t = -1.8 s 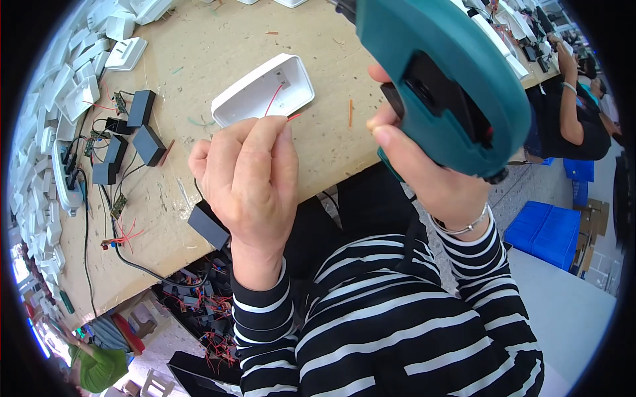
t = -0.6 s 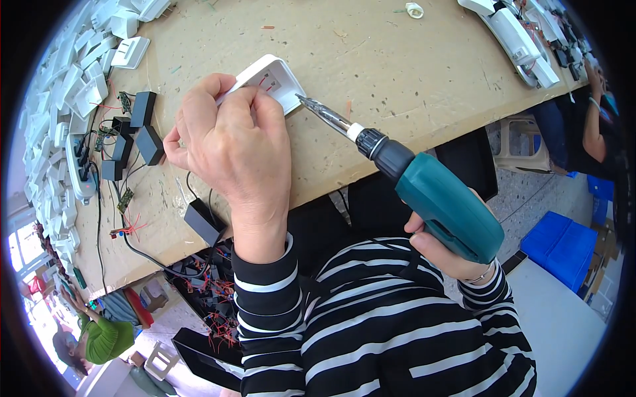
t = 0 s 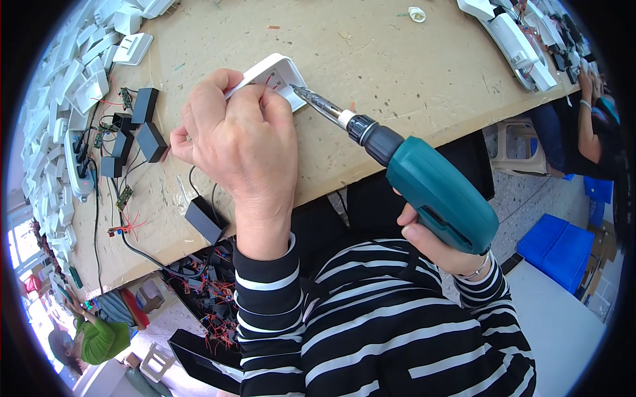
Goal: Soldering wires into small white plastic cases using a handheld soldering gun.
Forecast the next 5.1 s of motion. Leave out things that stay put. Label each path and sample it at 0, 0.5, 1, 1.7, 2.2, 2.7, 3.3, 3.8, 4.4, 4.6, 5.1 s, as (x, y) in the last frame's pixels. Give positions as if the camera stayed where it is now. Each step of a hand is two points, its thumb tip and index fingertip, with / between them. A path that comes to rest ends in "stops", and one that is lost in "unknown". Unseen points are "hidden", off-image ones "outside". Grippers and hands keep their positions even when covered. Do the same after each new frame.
teal soldering gun: (432, 191) (423, 167) (420, 164) (416, 160) (414, 165) (419, 169) (461, 187) (519, 164) (527, 124) (506, 101) (518, 123)
white plastic case: (266, 85) (269, 85) (269, 85) (269, 85) (268, 85) (268, 84) (269, 84) (264, 96) (130, 335) (184, 365) hidden
right hand: (403, 228)/(415, 174) (397, 215)/(407, 154) unknown

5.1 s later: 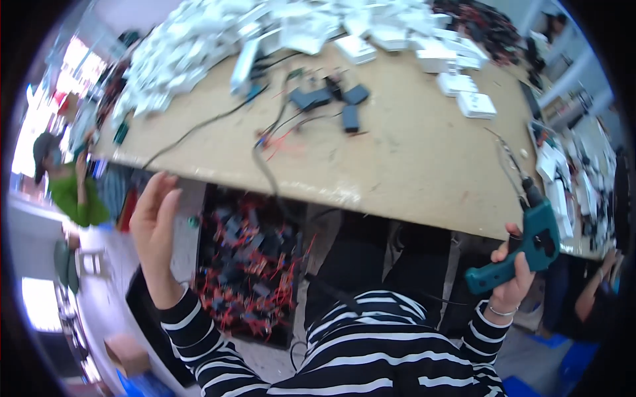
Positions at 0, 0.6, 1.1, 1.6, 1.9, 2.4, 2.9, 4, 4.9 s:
teal soldering gun: (539, 236) (539, 247) (534, 247) (536, 262) (539, 259) (536, 255) hidden (501, 124) (498, 194)
white plastic case: (355, 49) (354, 57) (425, 132) (450, 166) (450, 161) (450, 161) (450, 161) (450, 134) (446, 159)
black module with circuit board and red wires: (356, 94) (356, 94) (356, 94) (356, 94) (355, 96) (354, 98) (374, 135) (393, 160) (395, 161)
left hand: (175, 197)/(167, 174) (339, 63)/(364, 45) (431, 117)/(422, 124) (453, 167)/(457, 149) (411, 97)/(400, 84) (351, 77)/(351, 66) (396, 159)/(384, 127) (403, 133)/(406, 131) (440, 196)/(445, 193)
right hand: (521, 253)/(528, 220) (526, 256)/(529, 235) (519, 257)/(525, 231) (520, 273)/(525, 245) (522, 273)/(528, 243) (520, 269)/(525, 239) unknown

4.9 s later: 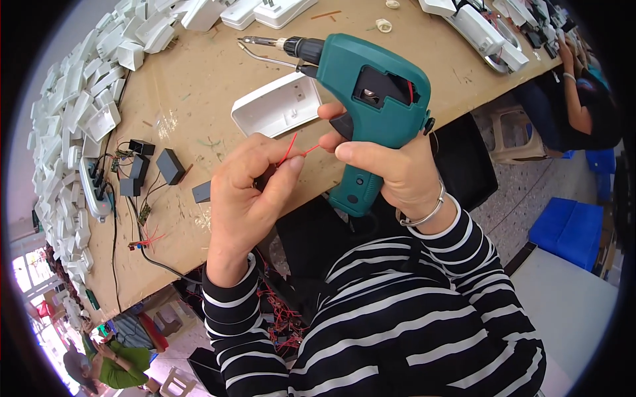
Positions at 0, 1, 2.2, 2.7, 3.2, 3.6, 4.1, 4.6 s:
teal soldering gun: (373, 91) (389, 97) (408, 96) (403, 83) (472, 195) (447, 189) (431, 167) (425, 152)
white plastic case: (277, 105) (277, 105) (277, 105) (277, 105) (287, 97) stops
black module with circuit board and red wires: (203, 193) (216, 195) (199, 205) (209, 202) (215, 197) stops
left hand: (294, 163)/(296, 155) (311, 173)/(317, 162) (282, 149)/(281, 140) (289, 137)/(284, 130) (284, 112)/(279, 105) (282, 109)/(280, 104) stops
right hand: (346, 150)/(337, 95) (359, 157)/(357, 103) (393, 138)/(373, 90) (390, 123)/(367, 84) (440, 240)/(443, 172) (419, 238)/(420, 180) (407, 219)/(408, 160) (405, 205)/(405, 151)

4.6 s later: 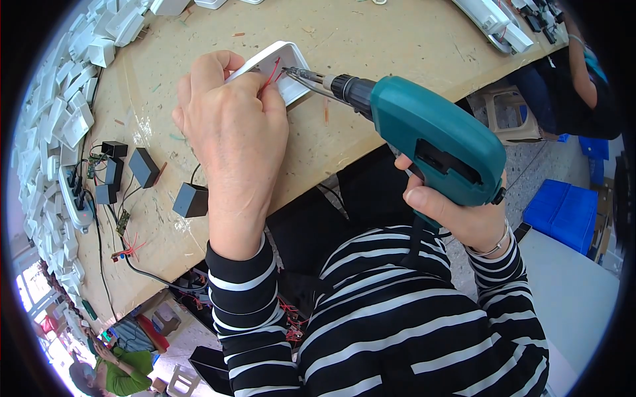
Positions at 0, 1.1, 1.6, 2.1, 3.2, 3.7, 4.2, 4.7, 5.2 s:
teal soldering gun: (432, 137) (426, 134) (433, 137) (425, 136) (447, 146) (487, 162) (491, 154) (484, 159) (451, 158)
right hand: (410, 197)/(409, 135) (406, 196)/(411, 154) (414, 199)/(413, 141) (406, 194)/(411, 149) (418, 211)/(421, 144) (441, 224)/(450, 143) (454, 204)/(460, 129) (446, 216)/(452, 136) (415, 211)/(419, 170)

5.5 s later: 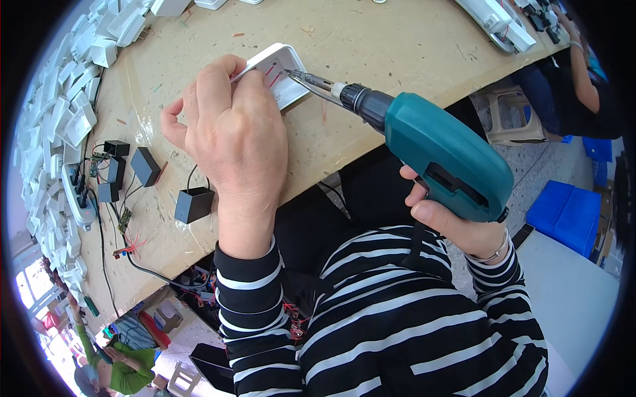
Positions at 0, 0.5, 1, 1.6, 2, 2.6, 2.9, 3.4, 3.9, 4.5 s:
teal soldering gun: (443, 155) (438, 144) (435, 137) (428, 131) (426, 131) (425, 135) (426, 137) (430, 142) (428, 138) (473, 164)
right hand: (410, 211)/(414, 168) (410, 202)/(410, 145) (409, 198)/(407, 141) (407, 192)/(408, 140) (404, 195)/(409, 146) (402, 198)/(407, 136) (403, 200)/(408, 139) (401, 200)/(408, 144) (402, 199)/(409, 146) (431, 221)/(438, 149)

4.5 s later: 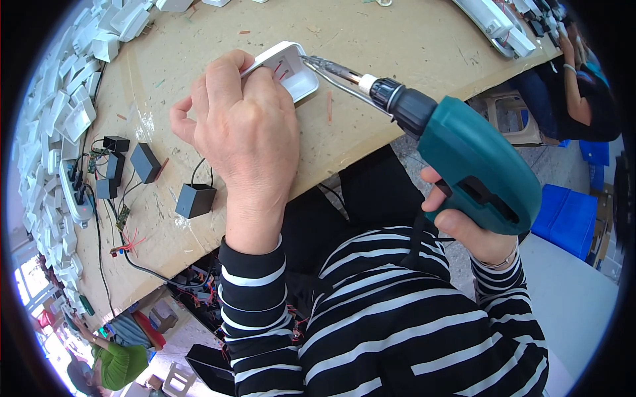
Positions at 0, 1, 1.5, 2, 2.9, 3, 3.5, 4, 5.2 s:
teal soldering gun: (475, 164) (524, 127) (488, 70) (511, 90) (505, 93) (503, 96) (517, 118) (513, 115) (506, 107)
white plastic case: (279, 73) (174, 92) (208, 371) hidden hidden hidden hidden hidden hidden
white plastic case: hidden (141, 10) (141, 10) (141, 10) (234, 5) (233, 5) (240, 3) (261, 55) (253, 53)
left hand: (267, 84)/(268, 89) (212, 126)/(120, 98) (215, 370)/(205, 374) (176, 370)/(165, 372) (234, 17)/(232, 12) (241, 21)/(235, 17) (250, 16)/(255, 2) (244, 61)/(238, 55) (85, 236)/(85, 231)
right hand: (434, 220)/(442, 149) (509, 171)/(499, 110) (478, 123)/(451, 64) (495, 143)/(471, 71) (495, 123)/(475, 83) (494, 129)/(476, 83) (505, 154)/(493, 101) (501, 148)/(489, 102) (494, 150)/(480, 92)

